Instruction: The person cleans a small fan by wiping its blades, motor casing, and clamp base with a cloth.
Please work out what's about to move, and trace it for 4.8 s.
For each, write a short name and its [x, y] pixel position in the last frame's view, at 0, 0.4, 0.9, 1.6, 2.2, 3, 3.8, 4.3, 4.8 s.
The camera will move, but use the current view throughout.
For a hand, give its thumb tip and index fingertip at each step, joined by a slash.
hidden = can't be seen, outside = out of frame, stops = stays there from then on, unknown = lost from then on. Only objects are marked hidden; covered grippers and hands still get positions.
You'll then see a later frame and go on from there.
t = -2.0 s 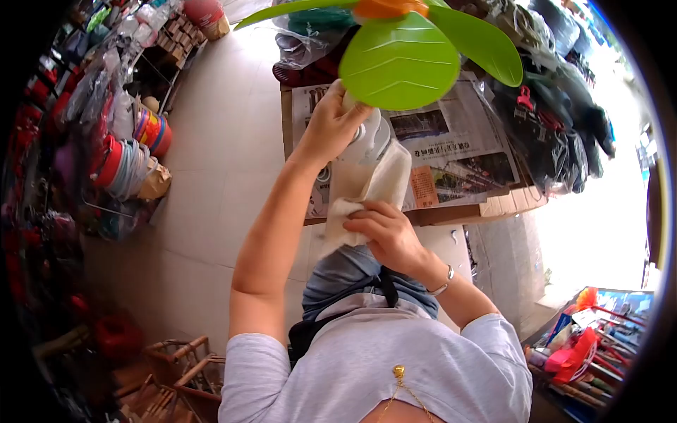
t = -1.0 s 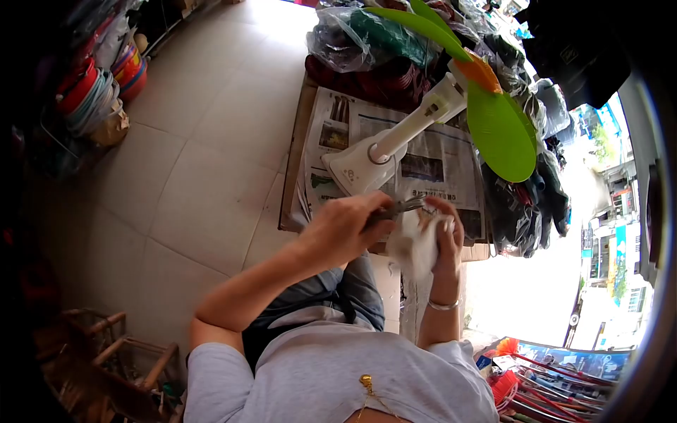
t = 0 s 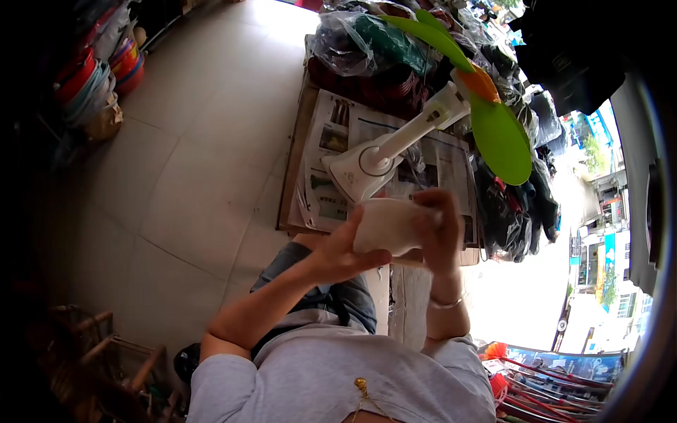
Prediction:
small white clip fan with green blades: [446, 106] [446, 106] [445, 107] [453, 131] [449, 130] [450, 129] [453, 132] [461, 130] [433, 123]
off-white cleaning cloth: [389, 226] [313, 128] [344, 144] [351, 177] [346, 185] [340, 211] [342, 182] [434, 238] [419, 183]
left hand: [384, 246]/[384, 198] [320, 157]/[317, 143] [361, 186]/[349, 142] [361, 223]/[370, 189] [362, 234]/[362, 193] [363, 275]/[354, 227] [364, 218]/[356, 193] [396, 266]/[389, 212] [397, 221]/[398, 178]
right hand: [408, 218]/[414, 194] [408, 148]/[414, 130] [400, 140]/[405, 130] [426, 161]/[416, 160] [424, 161]/[415, 159] [424, 163]/[413, 160] [431, 176]/[426, 149] [418, 251]/[449, 234] [397, 215]/[415, 193]

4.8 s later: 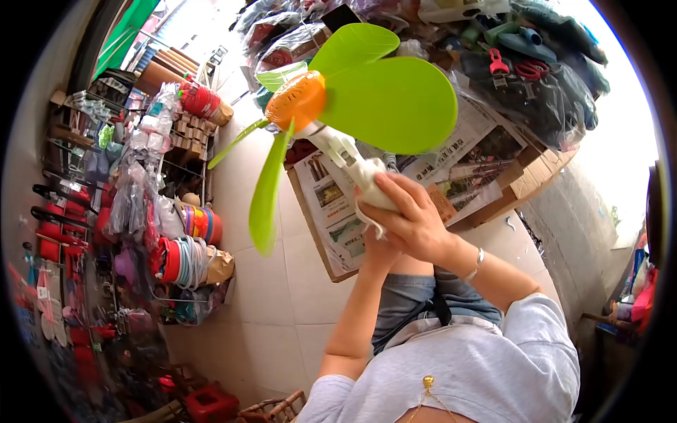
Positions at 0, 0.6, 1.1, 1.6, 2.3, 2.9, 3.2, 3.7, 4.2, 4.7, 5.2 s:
off-white cleaning cloth: [372, 188] [360, 176] [358, 181] [416, 213] [443, 200] [452, 200] [456, 179] [444, 176] [450, 188] [431, 213] [439, 196]
left hand: [411, 215]/[379, 183] [416, 220]/[376, 185] [417, 224]/[377, 185] [383, 242]/[366, 187] [363, 221]/[360, 190] [387, 221]/[365, 192] [403, 206]/[357, 183] [398, 210]/[355, 181] [397, 209]/[360, 187] [400, 209]/[378, 191] [398, 212]/[370, 190]
right hand: [385, 225]/[363, 209] [359, 202]/[346, 183] [364, 206]/[353, 191] [410, 249]/[396, 230] [408, 239]/[398, 219] [420, 223]/[408, 198] [393, 182]/[387, 172] [376, 178]/[367, 174] [378, 180]/[369, 174] [370, 186]/[361, 174] [384, 192]/[363, 184]

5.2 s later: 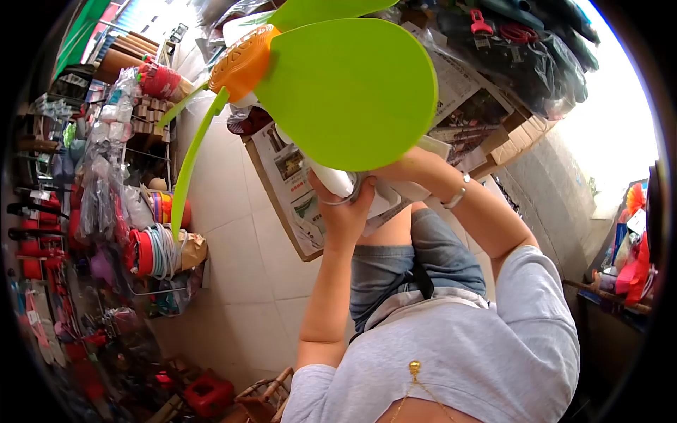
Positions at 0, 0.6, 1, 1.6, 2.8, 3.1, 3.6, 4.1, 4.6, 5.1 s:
small white clip fan with green blades: [296, 106] [307, 87] [321, 80] [317, 79] [279, 105] [268, 88] [314, 180] [333, 203] [305, 186] [289, 197]
off-white cleaning cloth: [418, 164] [296, 131] [313, 163] [326, 120] [342, 153] [344, 169] [376, 176] [346, 200] [328, 160] [293, 210]
left hand: [370, 181]/[337, 159] [369, 183]/[314, 155] [373, 183]/[323, 157] [367, 183]/[307, 157] [293, 161]/[252, 133] [280, 101]/[241, 82] [296, 195]/[327, 165] [300, 202]/[317, 165] [311, 178]/[315, 152] [301, 192]/[306, 165]
right hand: [352, 161]/[327, 153] [332, 147]/[292, 134] [349, 181]/[307, 175] [329, 120]/[299, 113] [349, 165]/[331, 137] [359, 194]/[339, 168] [361, 238]/[337, 227] [348, 201]/[331, 182] [328, 171]/[309, 146] [302, 236]/[275, 226]

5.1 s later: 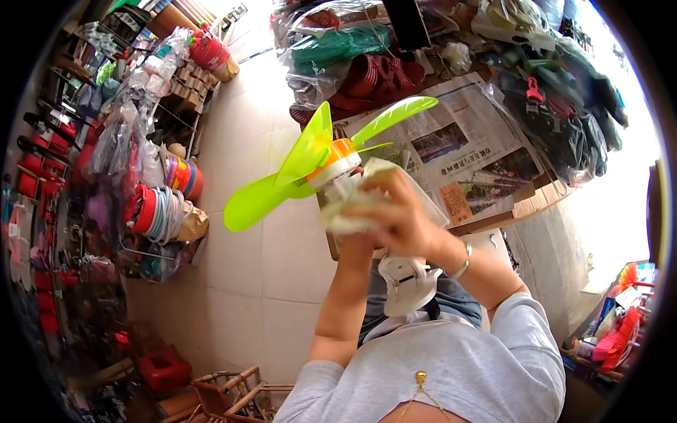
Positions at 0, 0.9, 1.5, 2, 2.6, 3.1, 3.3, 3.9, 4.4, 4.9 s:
small white clip fan with green blades: [347, 192] [352, 201] [358, 197] [331, 136] [364, 153] [369, 162] [388, 174] [416, 169] [422, 166] [406, 161]
off-white cleaning cloth: [365, 201] [389, 216] [380, 211] [499, 230] [478, 192] [471, 191] [497, 184] [527, 170] [490, 96] [472, 95]
left hand: [362, 190]/[369, 169] [378, 208]/[382, 188] [366, 189]/[371, 168] [288, 159]/[317, 103] [364, 196]/[360, 166] [295, 203]/[276, 146] [332, 220]/[300, 132] [384, 202]/[385, 172] [387, 272]/[395, 263] [416, 182]/[391, 145]
right hand: [363, 228]/[346, 210] [377, 253]/[359, 242] [380, 200]/[372, 181] [532, 213]/[526, 192] [474, 156]/[483, 132] [473, 149]/[479, 129] [511, 153]/[520, 131] [565, 96]/[543, 82] [486, 30]/[472, 31] [466, 8]/[449, 10]

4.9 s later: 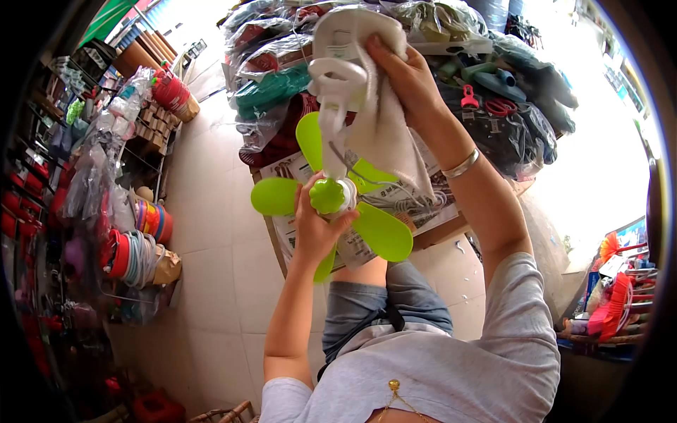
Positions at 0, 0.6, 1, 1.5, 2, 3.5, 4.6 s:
small white clip fan with green blades: [331, 192] [315, 201] [304, 203] [301, 201] [303, 208] [342, 201] [334, 209]
off-white cleaning cloth: [383, 122] [420, 195] [460, 223] [444, 218] [462, 221] [396, 242] [384, 234]
left hand: [350, 208]/[322, 178] [335, 210]/[316, 192] [323, 209]/[301, 193] [321, 204]/[300, 189] [329, 210]/[305, 195] [345, 234]/[317, 203] [353, 226]/[334, 195]
right hand: [368, 40]/[357, 45] [409, 217]/[408, 166] [416, 207]/[415, 195] [385, 215]/[372, 193] [420, 180]/[420, 158] [403, 260]/[387, 226] [398, 245]/[387, 213]

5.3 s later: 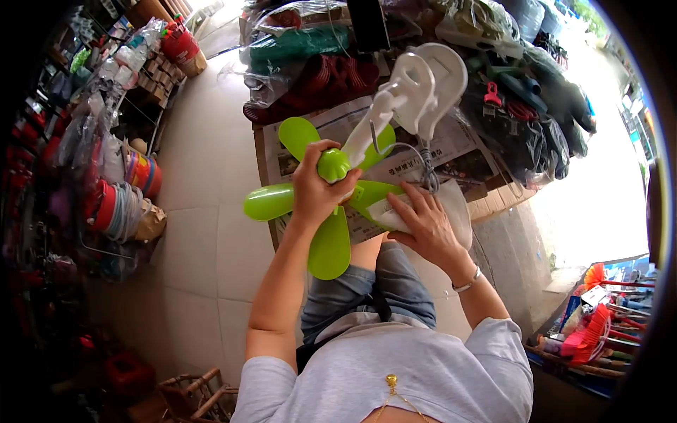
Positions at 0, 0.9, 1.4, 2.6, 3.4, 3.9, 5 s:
small white clip fan with green blades: [335, 166] [340, 155] [341, 159] [337, 158] [341, 157] [340, 157] [363, 165]
off-white cleaning cloth: [423, 209] [441, 149] [429, 153] [379, 178] [401, 161] [381, 191] [418, 140]
left hand: [358, 171]/[335, 147] [359, 159]/[331, 141] [358, 166]/[330, 146] [342, 224]/[321, 197] [342, 228]/[337, 214] [291, 229]/[279, 214] [304, 239]/[313, 232]
right hand: [398, 231]/[393, 193] [396, 82]/[424, 45] [383, 96]/[386, 100] [383, 195]/[391, 151] [405, 182]/[410, 154] [385, 213]/[383, 181] [417, 166]/[418, 140]

